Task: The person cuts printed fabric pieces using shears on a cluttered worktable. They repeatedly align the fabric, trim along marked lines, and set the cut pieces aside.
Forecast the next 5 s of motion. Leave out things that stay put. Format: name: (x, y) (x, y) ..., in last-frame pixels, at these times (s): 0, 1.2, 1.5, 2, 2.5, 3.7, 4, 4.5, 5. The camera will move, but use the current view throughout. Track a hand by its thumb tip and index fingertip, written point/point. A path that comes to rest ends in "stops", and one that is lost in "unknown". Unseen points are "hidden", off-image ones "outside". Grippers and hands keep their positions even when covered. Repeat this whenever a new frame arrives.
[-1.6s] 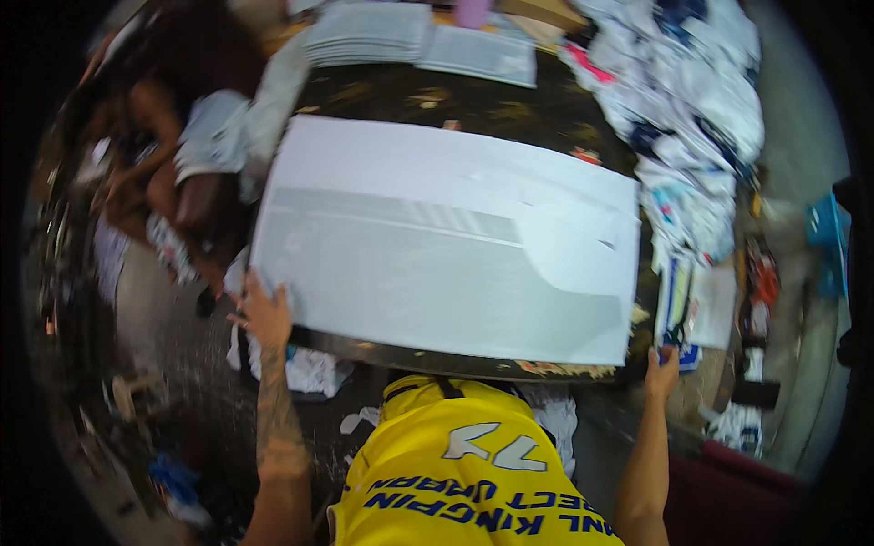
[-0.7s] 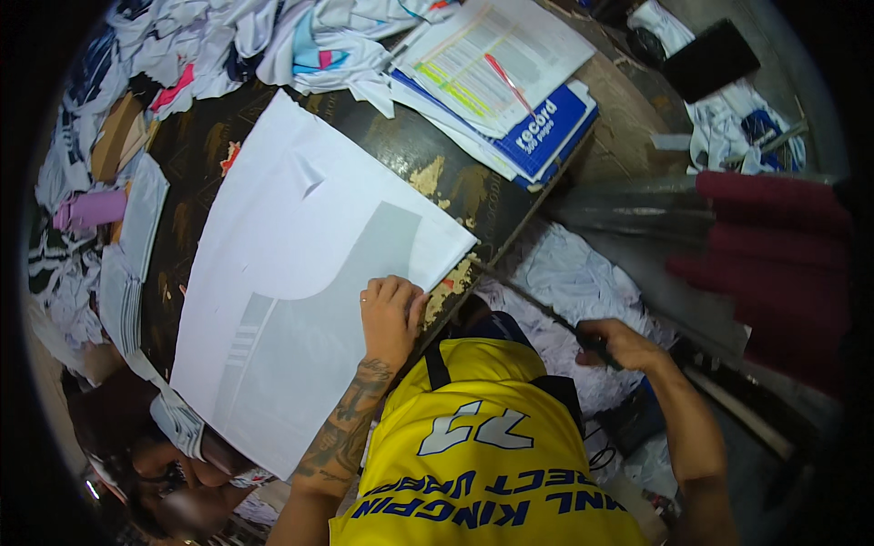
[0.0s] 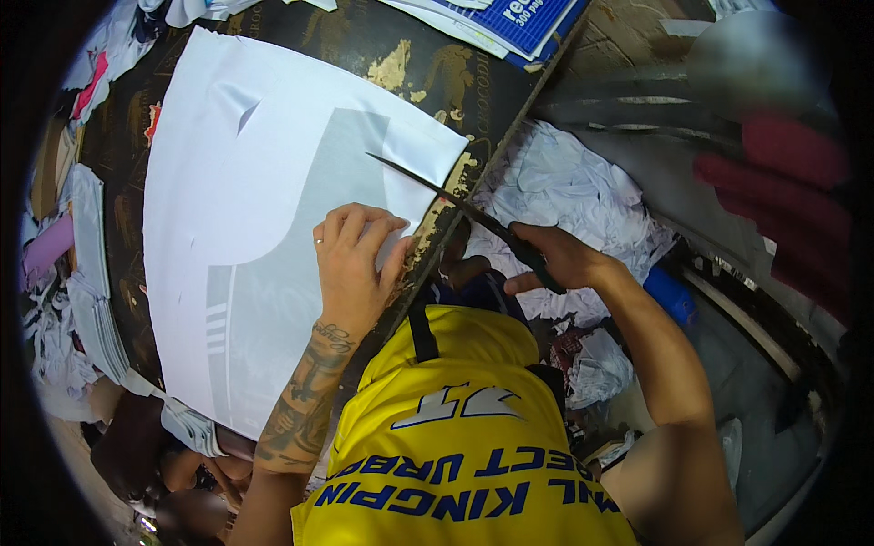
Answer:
long green-handled shears: (481, 218) (415, 243) (401, 231) (523, 168) (471, 135) (390, 44) (386, 45) (371, 76) (370, 99)
large white and grey printed fabric panel: (273, 300) (270, 291) (271, 288) (273, 307) (283, 313) (273, 317) (279, 315) (290, 310) (292, 318)
small white fabric corner scrap: hidden (434, 149) (434, 149) (451, 141) hidden hidden hidden hidden hidden
left hand: (405, 242)/(401, 225) (360, 245)/(383, 229) (351, 247)/(381, 225) (479, 215)/(478, 175) (413, 213)/(400, 177) (451, 140)/(404, 131) stops
right hand: (502, 291)/(522, 254) (378, 318)/(409, 321) (359, 297)/(391, 311) (559, 254)/(584, 259) (514, 193)/(525, 168) (453, 1)/outside (456, 6)/outside (436, 43)/outside (435, 89)/(428, 32)

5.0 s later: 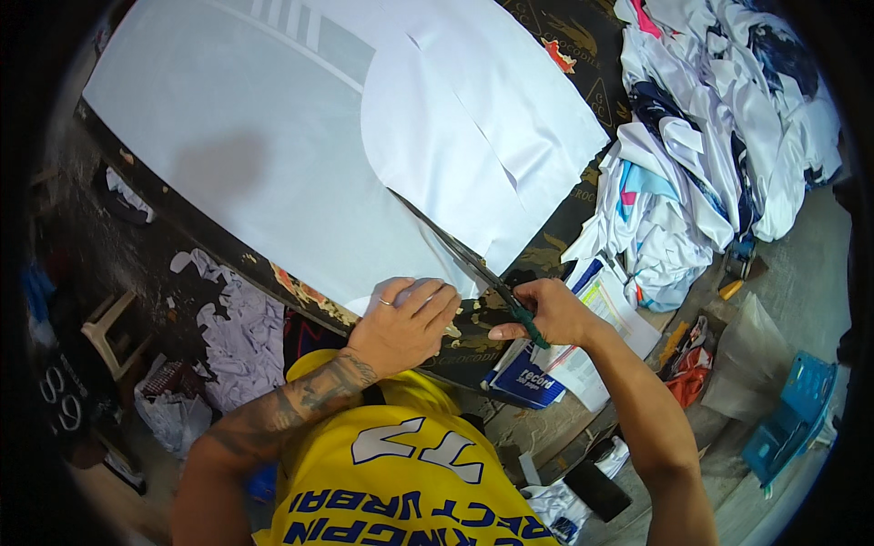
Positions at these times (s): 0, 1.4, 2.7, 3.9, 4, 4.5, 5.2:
long green-handled shears: (479, 269) (346, 174) (382, 53) outside outside outside (359, 374)
large white and grey printed fabric panel: (273, 143) (244, 135) (224, 112) (243, 93) stops
large white fabric offcut: hidden (428, 93) (428, 93) (428, 93) (428, 93) (428, 93) (589, 225)
left hand: (437, 331)/(450, 300) (272, 316)/(298, 310) (332, 161)/(351, 114) (330, 178)/(356, 131) (334, 179)/(360, 130) (337, 156)/(366, 117) (527, 250)/(542, 230)
right hand: (486, 334)/(524, 322) (282, 216)/(312, 268) (386, 94)/(456, 100) (258, 24)/(323, 3) (241, 8)/outside outside (299, 391)/(296, 415)

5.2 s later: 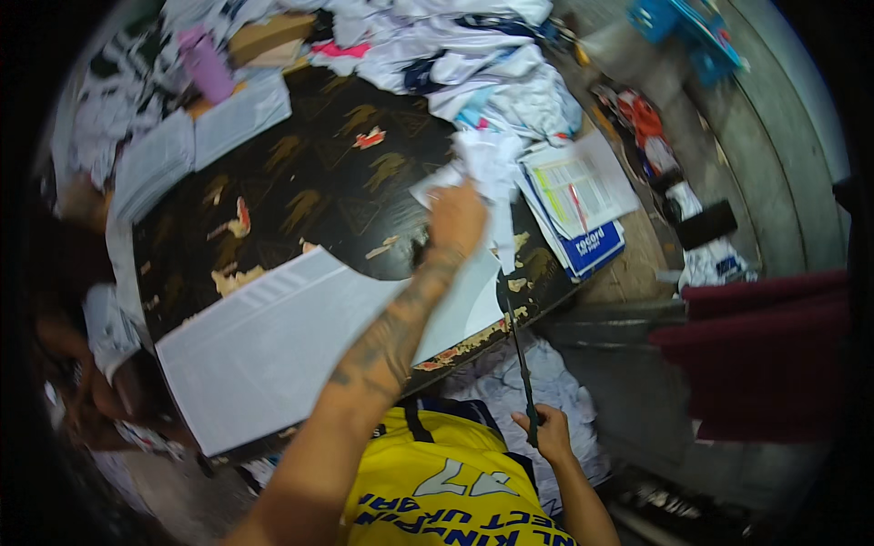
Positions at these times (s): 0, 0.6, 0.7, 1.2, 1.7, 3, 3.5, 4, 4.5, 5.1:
long green-handled shears: (523, 366) (479, 399) (470, 413) (429, 399) (431, 380) (474, 318) (559, 310) (510, 263) (520, 262) (597, 325)
large white and grey printed fabric panel: (287, 341) (287, 341) (287, 341) (287, 341) (287, 341) (287, 341) (287, 341) (287, 341) (314, 345) (286, 328)
white triangular fabric scrap: hidden hidden hidden (485, 310) (485, 310) (485, 310) (485, 310) (485, 310) (504, 294) hidden
left hand: (481, 216)/(473, 202) (463, 245)/(459, 235) (451, 278)/(445, 267) (421, 348)/(417, 340) (396, 328)/(395, 301) (395, 322)/(395, 305) (477, 291)/(467, 276) (462, 250)/(454, 236) (215, 370)/(182, 372) (431, 319)/(426, 307)
right hand: (510, 413)/(528, 429) (452, 438)/(463, 455) (443, 446)/(451, 460) (397, 434)/(409, 441) (394, 406)/(401, 422) (444, 338)/(444, 365) (548, 336)/(570, 354) (529, 312)/(534, 301) (521, 303)/(533, 302) (588, 361)/(608, 369)

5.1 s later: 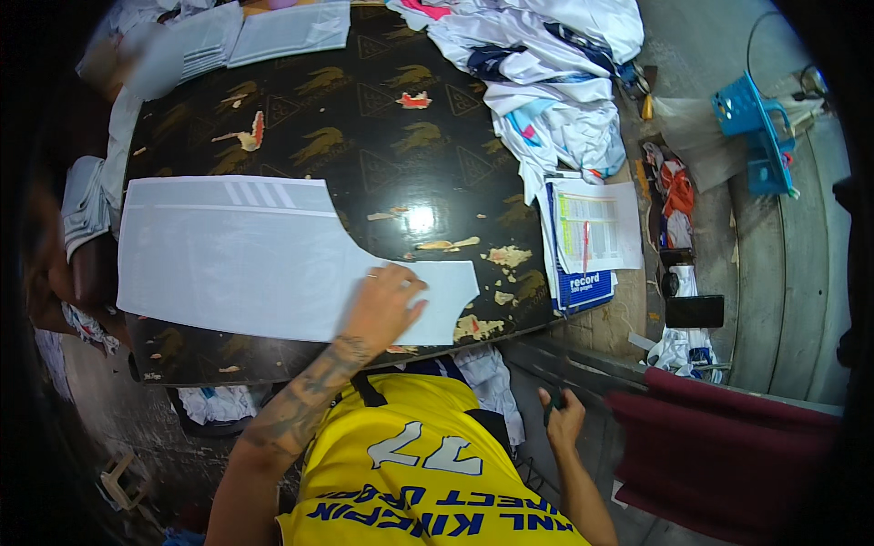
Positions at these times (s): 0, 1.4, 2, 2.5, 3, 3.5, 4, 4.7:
long green-handled shears: (561, 362) (496, 343) (482, 342) (463, 331) (447, 317) (506, 274) (483, 274) (464, 300)
large white and grey printed fabric panel: (259, 259) (280, 270) (280, 272) (273, 264) (271, 264) (251, 264) (267, 270) (248, 260)
left hand: (410, 302)/(409, 288) (432, 348)/(433, 338) (431, 352)/(432, 338) (433, 353)/(434, 338) (433, 355)/(435, 341) (455, 324)/(440, 285) (458, 326)/(449, 291) (312, 300)/(301, 292)
right hand: (541, 392)/(557, 406) (527, 384)/(528, 366) (505, 385)/(525, 374) (486, 378)/(511, 368) (465, 364)/(493, 356) (547, 314)/(555, 306) (515, 306)/(521, 289) (508, 342)/(516, 328)

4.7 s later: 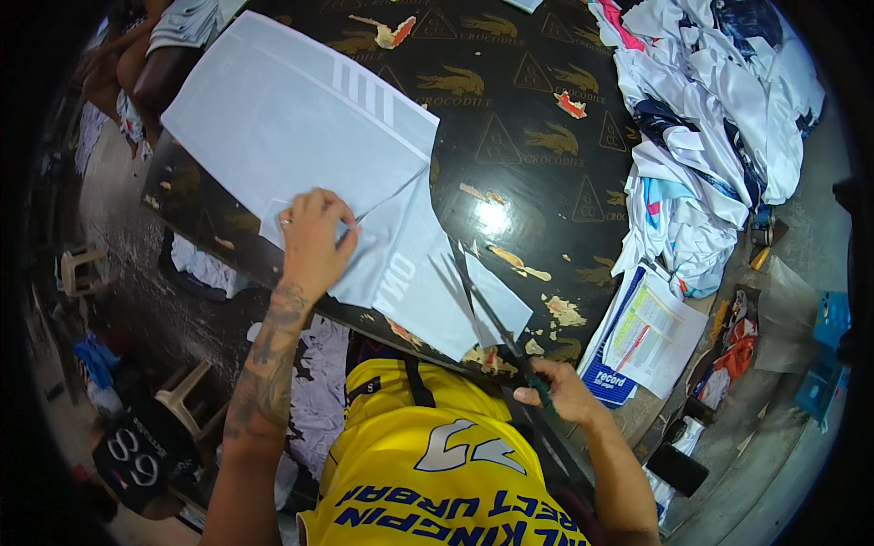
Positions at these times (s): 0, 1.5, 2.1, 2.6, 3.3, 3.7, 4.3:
long green-handled shears: (497, 325) (427, 259) (420, 230) (419, 214) (538, 266) (603, 352) (439, 256)
left hand: (351, 229)/(345, 214) (384, 265)/(393, 250) (374, 265)/(388, 252) (373, 267)/(387, 253) (453, 158)/(449, 137) (485, 354)/(490, 329) (389, 244)/(396, 235)
right hand: (511, 393)/(525, 383) (391, 325)/(417, 341) (375, 286)/(400, 312) (373, 264)/(397, 294) (500, 320)/(518, 338) (561, 369)/(573, 374) (418, 328)/(439, 334)

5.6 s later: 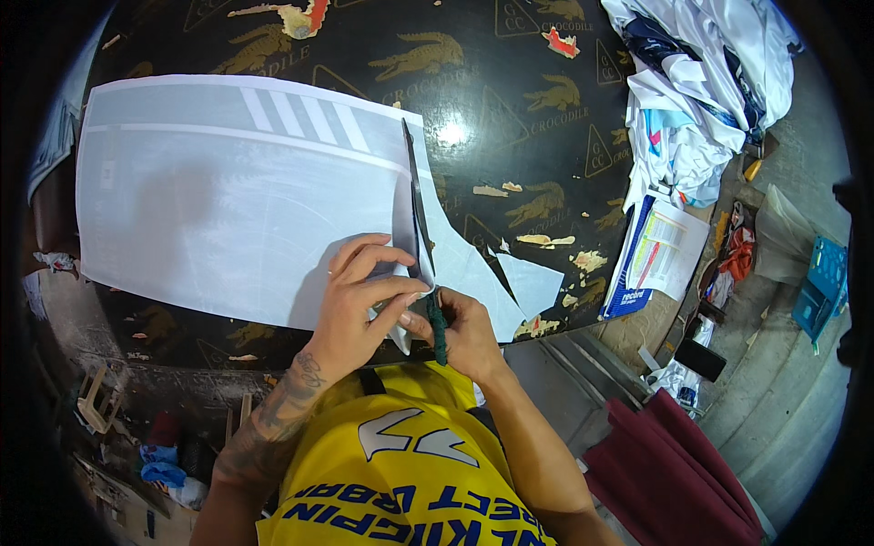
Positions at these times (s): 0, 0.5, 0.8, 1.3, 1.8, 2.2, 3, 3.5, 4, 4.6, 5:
long green-handled shears: (425, 246) (423, 243) (455, 240) (601, 265) (623, 283) stops
large white and grey printed fabric panel: (273, 205) (264, 200) (262, 194) (247, 185) stops
small pale grey fabric piece: (534, 285) (534, 285) (534, 285) (534, 285) (530, 283) (559, 293) (667, 327) (411, 387) (229, 267) (245, 287) (245, 287)
small grey fabric piece with navy stripe: (403, 314) (407, 311) (409, 315) (413, 308) (413, 308) (413, 308) (413, 308) (413, 308) (413, 308) (517, 285) (509, 254)
left hand: (407, 299)/(420, 290) (402, 287)/(412, 277) (410, 282)/(416, 272) (492, 231)/(491, 200) (468, 237)/(476, 222) (485, 228)/(483, 220) (564, 333)/(573, 284) (386, 355)/(389, 324) (253, 280)/(228, 278) (414, 327)/(404, 311) (439, 329)/(431, 309)
right hand: (400, 318)/(417, 318) (396, 309)/(416, 320) (433, 283)/(446, 302) (576, 315)/(588, 312) (534, 295)/(540, 278) (565, 277)/(568, 276) (663, 304)/(667, 305) (411, 302)/(413, 257) (308, 187)/(307, 138) (535, 285)/(544, 267) (503, 213)/(511, 176)

